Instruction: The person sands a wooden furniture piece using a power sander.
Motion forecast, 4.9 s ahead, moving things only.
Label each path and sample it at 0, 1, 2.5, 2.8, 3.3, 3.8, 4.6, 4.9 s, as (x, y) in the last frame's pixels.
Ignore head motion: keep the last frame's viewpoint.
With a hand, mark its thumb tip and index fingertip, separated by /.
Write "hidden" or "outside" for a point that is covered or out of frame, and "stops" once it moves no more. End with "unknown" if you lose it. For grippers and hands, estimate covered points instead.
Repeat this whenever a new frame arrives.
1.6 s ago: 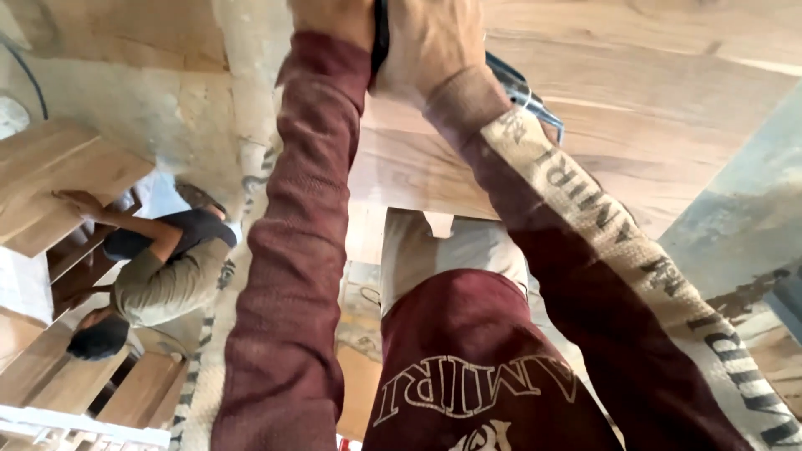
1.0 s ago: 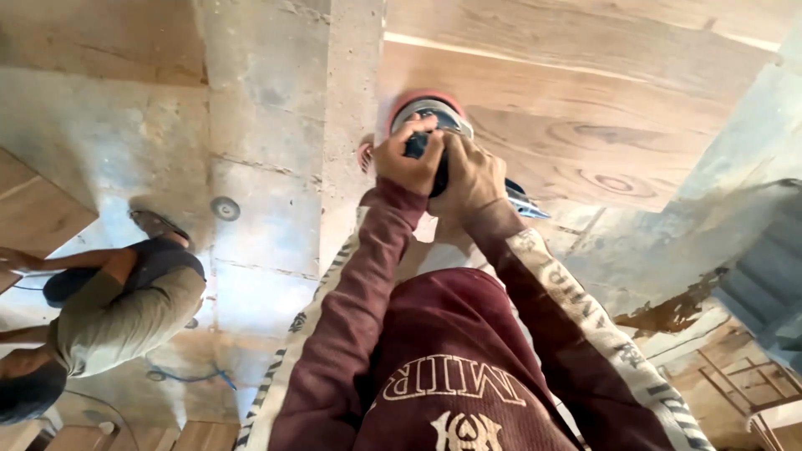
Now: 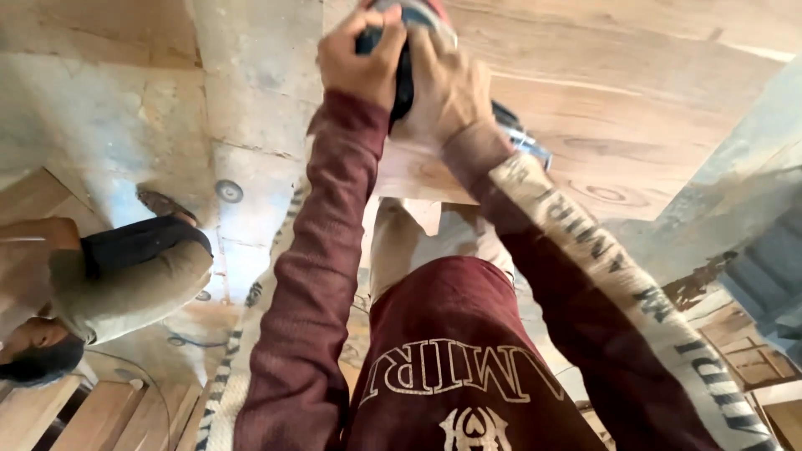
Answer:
blue power sander with red pad: (403, 44) (427, 258) (651, 57) (663, 57) (622, 187) (630, 143) (546, 223) (546, 208)
left hand: (396, 22)/(387, 24) (447, 257)/(440, 246) (736, 18)/(696, 24) (767, 10)/(716, 5) (663, 221)/(653, 153) (665, 178)/(653, 107) (570, 263)/(549, 193) (565, 247)/(548, 176)
right hand: (379, 95)/(412, 29) (427, 305)/(437, 261) (651, 111)/(700, 45) (673, 99)/(728, 30) (630, 212)/(651, 169) (633, 172)/(665, 118) (554, 264)/(561, 215) (547, 249)/(566, 192)

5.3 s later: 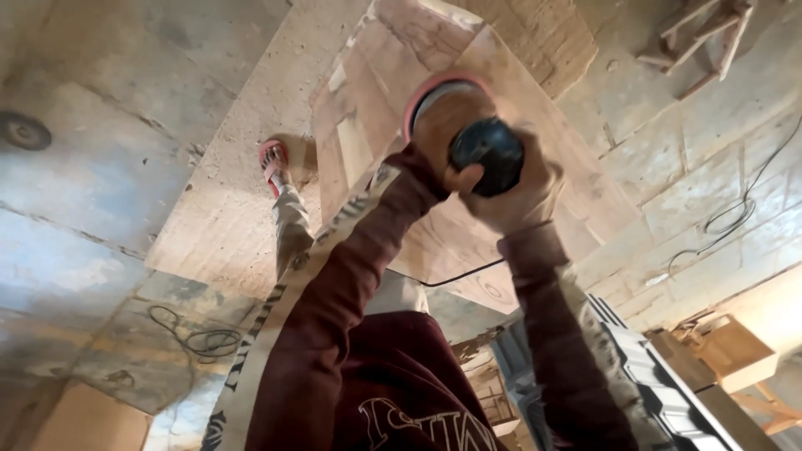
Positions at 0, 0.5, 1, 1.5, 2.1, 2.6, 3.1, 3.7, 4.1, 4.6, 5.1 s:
blue power sander with red pad: (471, 138) (470, 85) (481, 182) (476, 142) (552, 211) (598, 272) (592, 260) (579, 183) (553, 124) (544, 123) (572, 163)
left hand: (485, 172)/(488, 116) (467, 120)/(485, 71) (481, 195)/(492, 166) (478, 114)/(472, 111) (560, 200)/(555, 195) (623, 284)/(616, 280) (653, 309)/(651, 287) (616, 196)/(604, 188) (577, 120)/(575, 116) (558, 101)/(557, 95) (586, 151)/(585, 148)
right hand: (458, 167)/(501, 133) (454, 112)/(493, 78) (458, 204)/(501, 175) (447, 154)/(474, 136) (511, 229)/(552, 209) (574, 286)/(607, 278) (599, 283)/(597, 280) (581, 194)/(605, 193) (508, 146)/(549, 129) (512, 130)/(542, 116) (530, 177)/(575, 161)

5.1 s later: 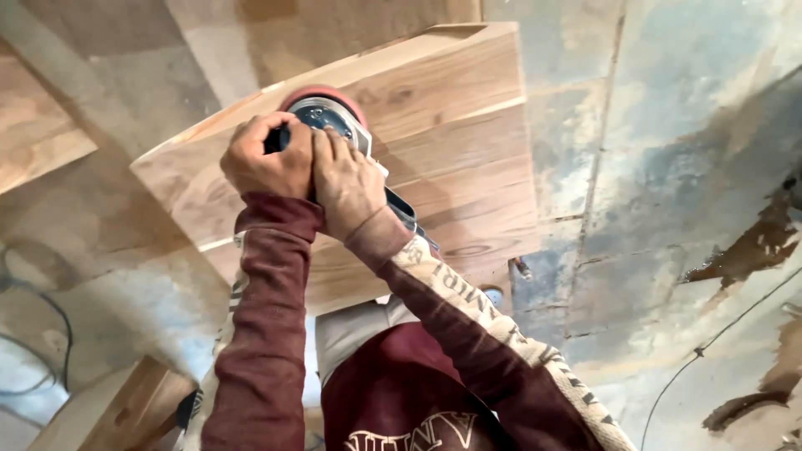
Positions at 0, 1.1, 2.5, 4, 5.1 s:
blue power sander with red pad: (321, 132) (557, 54) (193, 195) (483, 191) (214, 288)
left hand: (295, 119)/(290, 119) (652, 14)/(638, 1) (160, 180)/(161, 177) (506, 186)/(499, 183) (181, 285)/(174, 280)
right hand: (311, 189)/(319, 127) (604, 49)/(631, 22) (172, 242)/(172, 194) (447, 217)/(495, 198) (195, 334)/(192, 289)

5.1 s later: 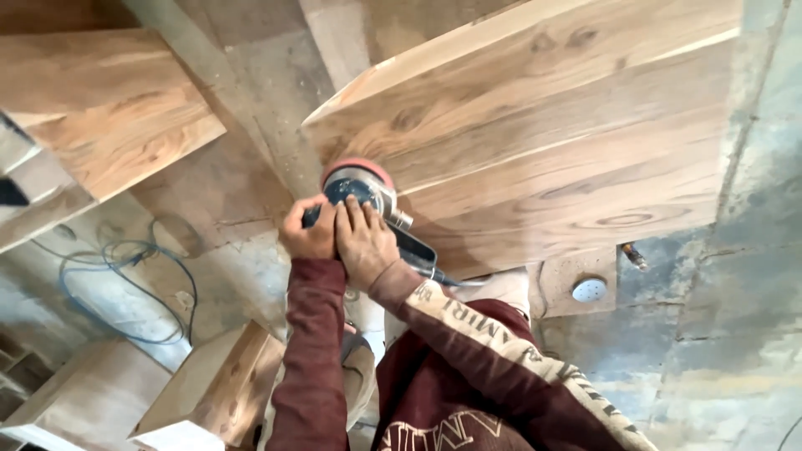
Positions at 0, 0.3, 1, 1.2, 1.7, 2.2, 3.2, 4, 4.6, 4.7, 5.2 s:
blue power sander with red pad: (358, 204) (395, 201) (617, 124) (695, 94) (602, 127) (427, 193) (506, 182) (695, 169) (569, 207) (548, 209) (459, 243)
left hand: (329, 200)/(322, 196) (367, 201)/(361, 196) (626, 127)/(617, 117) (715, 92)/(703, 81) (620, 120)/(605, 118) (422, 188)/(412, 187) (504, 179)/(491, 169) (721, 167)/(706, 133) (592, 208)/(571, 187) (566, 211)/(544, 188) (458, 242)/(412, 220)
right hand: (342, 249)/(341, 202) (371, 252)/(384, 201) (559, 182)/(621, 132) (634, 149)/(720, 93) (559, 180)/(626, 128) (411, 239)/(429, 192) (466, 234)/(512, 186) (646, 206)/(708, 182) (541, 257)/(587, 216) (524, 259)/(566, 219) (445, 295)/(470, 244)

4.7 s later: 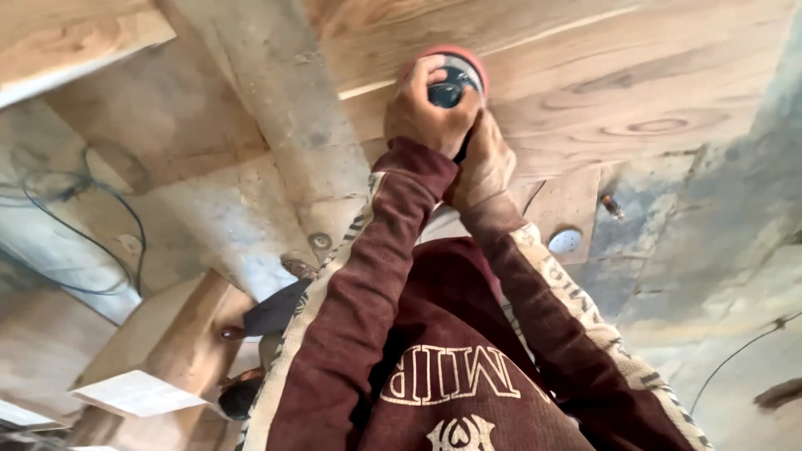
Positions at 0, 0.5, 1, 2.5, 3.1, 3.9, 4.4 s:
blue power sander with red pad: (449, 88) (351, 132) (426, 125) (522, 72) (419, 117) (497, 108) (562, 69)
left hand: (466, 87)/(443, 59) (350, 132)/(292, 100) (424, 131)/(374, 96) (568, 72)/(541, 29) (417, 118)/(379, 94) (510, 112)/(452, 69) (595, 79)/(565, 36)
right hand: (424, 152)/(470, 102) (336, 196)/(362, 132) (404, 197)/(434, 132) (532, 106)/(565, 78) (402, 183)/(428, 122) (477, 172)/(508, 111) (603, 107)/(594, 87)

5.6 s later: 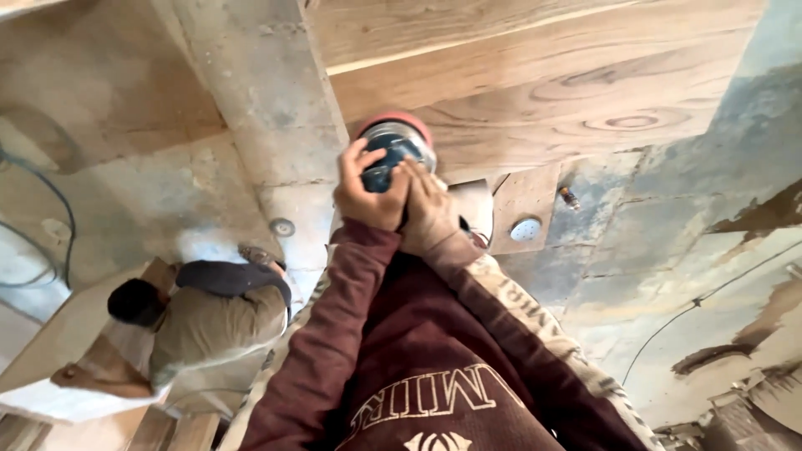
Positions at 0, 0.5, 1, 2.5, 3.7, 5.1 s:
blue power sander with red pad: (393, 158) (386, 171) (445, 178) (524, 135) (442, 168) (608, 168)
left hand: (399, 166)/(367, 140) (383, 177)/(356, 153) (441, 189)/(432, 171) (558, 145)/(546, 122) (448, 179)/(438, 166) (688, 190)/(675, 168)
right hand: (388, 212)/(402, 163) (377, 229)/(388, 173) (419, 240)/(439, 184) (500, 187)/(547, 139) (431, 230)/(449, 171) (641, 205)/(680, 184)

